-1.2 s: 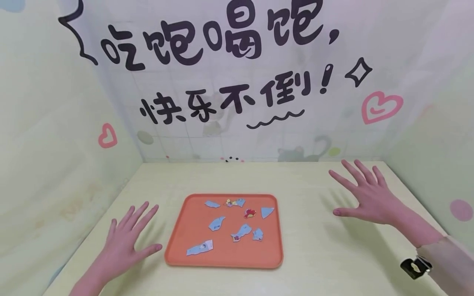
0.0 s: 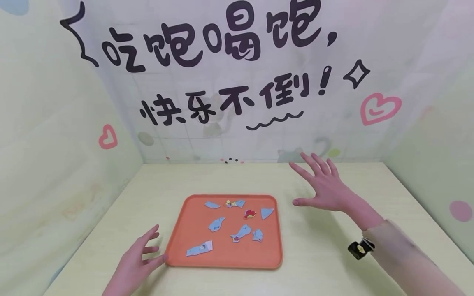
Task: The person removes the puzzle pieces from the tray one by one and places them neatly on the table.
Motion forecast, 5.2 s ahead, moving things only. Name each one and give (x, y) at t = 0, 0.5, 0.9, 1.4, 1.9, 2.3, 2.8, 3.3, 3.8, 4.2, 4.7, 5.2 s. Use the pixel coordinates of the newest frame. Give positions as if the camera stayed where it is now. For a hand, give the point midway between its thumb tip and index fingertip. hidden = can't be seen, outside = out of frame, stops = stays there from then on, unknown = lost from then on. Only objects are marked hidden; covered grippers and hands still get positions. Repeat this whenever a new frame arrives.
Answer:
blue and yellow puzzle piece: (235, 203) (235, 203) (235, 203) (235, 203) (235, 203) (234, 205) (232, 205) (232, 208) (236, 204) (250, 191) (277, 186) (288, 188)
left hand: (158, 239) (164, 245) stops
right hand: (283, 182) (251, 177) (229, 181) (210, 192) (220, 205) (224, 206) (223, 207) (224, 209) (230, 206) (244, 193) (270, 188) (283, 189)

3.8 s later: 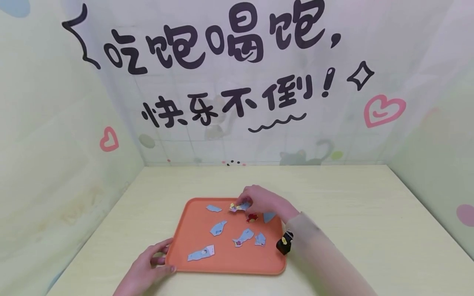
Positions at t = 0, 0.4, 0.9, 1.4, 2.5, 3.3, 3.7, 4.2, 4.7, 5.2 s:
blue and yellow puzzle piece: (239, 207) (254, 194) (280, 188) (292, 190) stops
right hand: (232, 209) (247, 196) (273, 190) (286, 192) (287, 197) (288, 197) (288, 197) (285, 195) (263, 199) (256, 212)

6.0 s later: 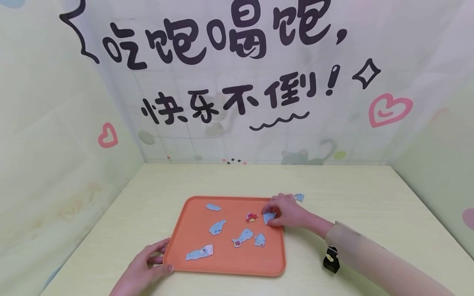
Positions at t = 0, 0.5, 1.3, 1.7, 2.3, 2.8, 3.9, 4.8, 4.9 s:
triangular blue puzzle piece: (269, 217) (268, 215) (280, 205) (296, 198) (316, 193) (318, 197) stops
right hand: (256, 219) (255, 216) (268, 205) (284, 199) (303, 193) (305, 196) stops

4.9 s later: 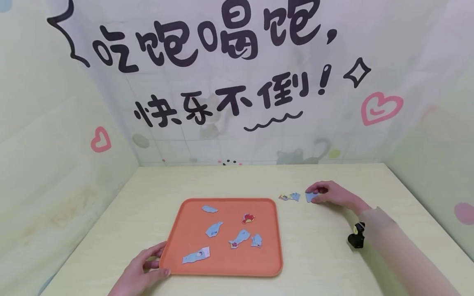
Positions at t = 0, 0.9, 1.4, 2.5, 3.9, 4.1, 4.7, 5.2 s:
long blue puzzle piece with red spot: (239, 238) (239, 238) (239, 238) (239, 238) (245, 227) (249, 221) (266, 204) (286, 192)
right hand: (301, 196) (300, 196) (283, 184) (233, 229) (240, 227) (243, 221) (261, 205) (280, 192)

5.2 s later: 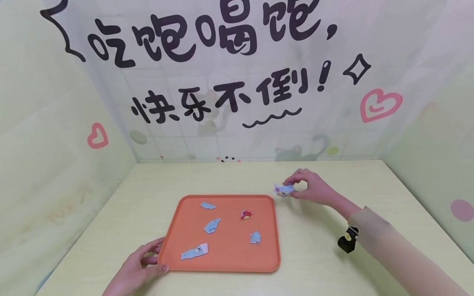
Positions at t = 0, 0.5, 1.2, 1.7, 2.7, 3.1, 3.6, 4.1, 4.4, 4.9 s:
long blue puzzle piece with red spot: (284, 189) (302, 181) (324, 184) (330, 189) (330, 195) stops
right hand: (278, 189) (296, 182) (319, 183) (324, 189) (325, 193) (325, 193) (325, 193) (325, 193) (325, 193) (318, 187)

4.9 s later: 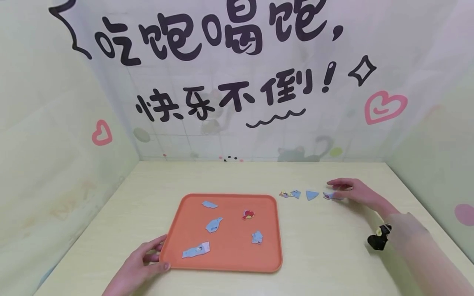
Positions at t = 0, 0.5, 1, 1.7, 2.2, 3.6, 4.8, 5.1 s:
small jagged blue puzzle piece: (257, 238) (257, 238) (257, 238) (257, 238) (257, 238) (260, 233) (311, 188) (322, 183)
right hand: (321, 188) (281, 192) (255, 211) (246, 235) (247, 240) (251, 236) (300, 188) (311, 184)

